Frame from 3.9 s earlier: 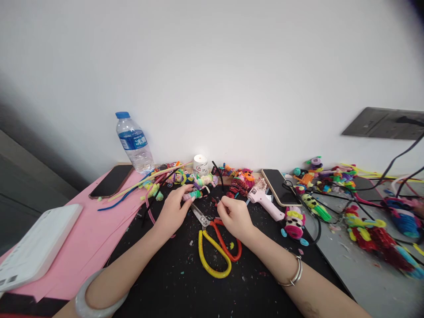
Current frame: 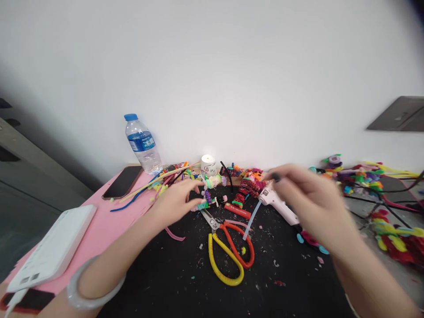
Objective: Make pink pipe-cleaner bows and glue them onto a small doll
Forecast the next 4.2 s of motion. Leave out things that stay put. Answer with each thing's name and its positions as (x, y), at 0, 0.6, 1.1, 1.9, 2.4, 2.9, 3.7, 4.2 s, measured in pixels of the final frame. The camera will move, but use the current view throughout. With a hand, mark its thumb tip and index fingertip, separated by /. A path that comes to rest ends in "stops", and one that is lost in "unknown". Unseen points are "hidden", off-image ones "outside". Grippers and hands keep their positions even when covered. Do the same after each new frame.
small green and pink pipe-cleaner doll: (204, 201) (206, 196) (224, 215) (206, 198) (204, 197) (214, 205) stops
short pink pipe-cleaner piece: (236, 223) (236, 223) (233, 222) (230, 220) (240, 209) (227, 211) (225, 217) (222, 220)
left hand: (203, 200)/(204, 187) (201, 193)/(204, 206) (220, 212)/(225, 223) (210, 203)/(210, 201) (208, 201)/(208, 200) (217, 212)/(217, 209) (212, 212)/(214, 203) (216, 217)/(214, 202)
right hand: (275, 182)/(265, 183) (245, 207)/(240, 206) (236, 218)/(230, 208) (237, 217)/(235, 219) (242, 209)/(238, 209) (238, 216)/(234, 216) (235, 214)/(231, 214) (232, 217)/(232, 216)

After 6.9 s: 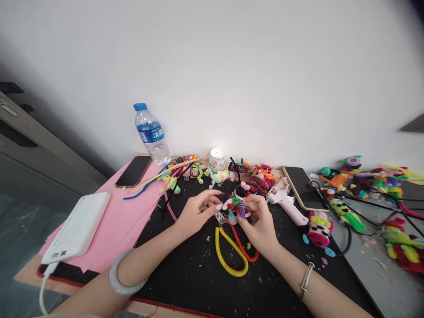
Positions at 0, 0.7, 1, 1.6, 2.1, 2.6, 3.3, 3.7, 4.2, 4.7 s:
small green and pink pipe-cleaner doll: (237, 204) (224, 201) (219, 200) (216, 197) (224, 201) (225, 203) (229, 213) (231, 214) (231, 214) (215, 200)
short pink pipe-cleaner piece: (246, 216) (236, 207) (239, 217) (238, 206) (231, 207) (232, 209) hidden hidden hidden (237, 207)
left hand: (221, 207)/(222, 195) (224, 206)/(225, 203) (220, 200)/(219, 198) (217, 198)/(217, 199) (220, 203)/(225, 198) (223, 205)/(227, 200) (222, 214)/(226, 214) (221, 213)/(228, 215) (223, 215)/(230, 215) (220, 206)/(222, 197)
right hand: (239, 215)/(243, 203) (238, 209)/(233, 199) (241, 209)/(236, 203) (252, 201)/(253, 206) (243, 209)/(244, 213) (242, 209)/(243, 213) (238, 215)/(239, 223) (239, 216)/(237, 221) (237, 217)/(237, 222) (250, 209)/(248, 215)

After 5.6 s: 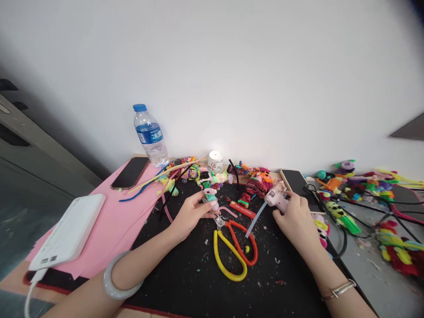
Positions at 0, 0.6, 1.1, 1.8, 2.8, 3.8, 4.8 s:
small green and pink pipe-cleaner doll: (211, 197) (211, 196) (219, 201) (219, 201) (220, 200) (210, 192) (205, 187)
pink hot glue gun: (278, 198) (285, 198) (257, 220) (257, 220) (258, 218) (278, 199) (282, 202)
left hand: (216, 201)/(217, 194) (220, 206)/(220, 193) (226, 219)/(227, 213) (226, 218)/(227, 213) (225, 216)/(230, 209) (216, 200)/(216, 190) (210, 194)/(209, 185)
right hand: (279, 208)/(287, 193) (274, 206)/(274, 203) (249, 228)/(244, 225) (251, 227)/(252, 232) (251, 224)/(245, 223) (272, 205)/(274, 194) (231, 209)/(229, 210)

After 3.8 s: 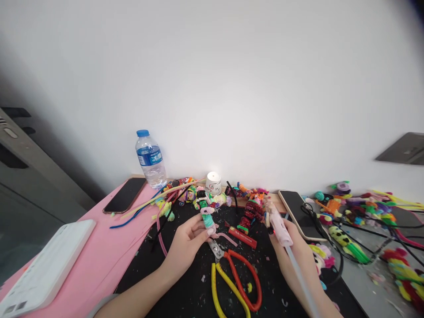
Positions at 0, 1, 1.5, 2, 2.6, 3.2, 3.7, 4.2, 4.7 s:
small green and pink pipe-cleaner doll: (207, 217) (202, 212) (204, 212) (212, 220) (214, 224) (221, 234) stops
short pink pipe-cleaner piece: (227, 238) (221, 233) (223, 240) (228, 242) (223, 243) (222, 249) (222, 244) stops
left hand: (213, 228)/(213, 215) (207, 220)/(206, 209) (210, 223)/(209, 212) (217, 233)/(215, 222) (220, 237)/(218, 224) (223, 248)/(223, 235) (224, 250)/(226, 234) (222, 245)/(228, 234) (218, 241)/(227, 232)
right hand: (272, 232)/(273, 219) (229, 236)/(227, 238) (234, 243)/(232, 250) (233, 247)/(229, 253) (234, 247)/(224, 245) (233, 249)/(227, 250) (236, 245)/(229, 247) (236, 241)/(231, 244) (236, 242)/(231, 244)

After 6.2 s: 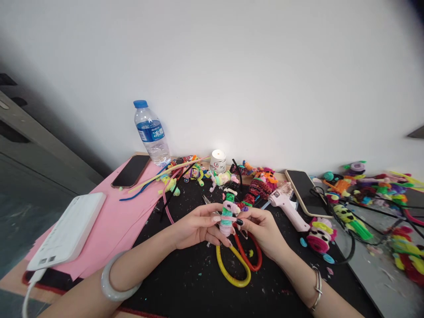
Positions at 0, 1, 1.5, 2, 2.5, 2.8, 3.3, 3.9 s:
small green and pink pipe-cleaner doll: (229, 213) (232, 220) (230, 214) (229, 214) (231, 212) (229, 211) (229, 211) (221, 200)
short pink pipe-cleaner piece: (229, 219) (230, 226) (230, 222) (229, 222) (229, 222) (229, 220) (229, 220) (221, 208)
left hand: (220, 219)/(231, 210) (222, 225)/(234, 217) (226, 221)/(232, 212) (226, 221)/(229, 210) (227, 220)/(231, 211) (226, 219)/(230, 209) (226, 220)/(231, 209) (215, 209)/(223, 200)
right hand: (237, 220)/(237, 224) (234, 225)/(234, 227) (237, 220)/(238, 219) (238, 220)/(248, 225) (236, 220)/(237, 226) (236, 220)/(243, 232) (237, 221)/(240, 234) (275, 208)/(278, 191)

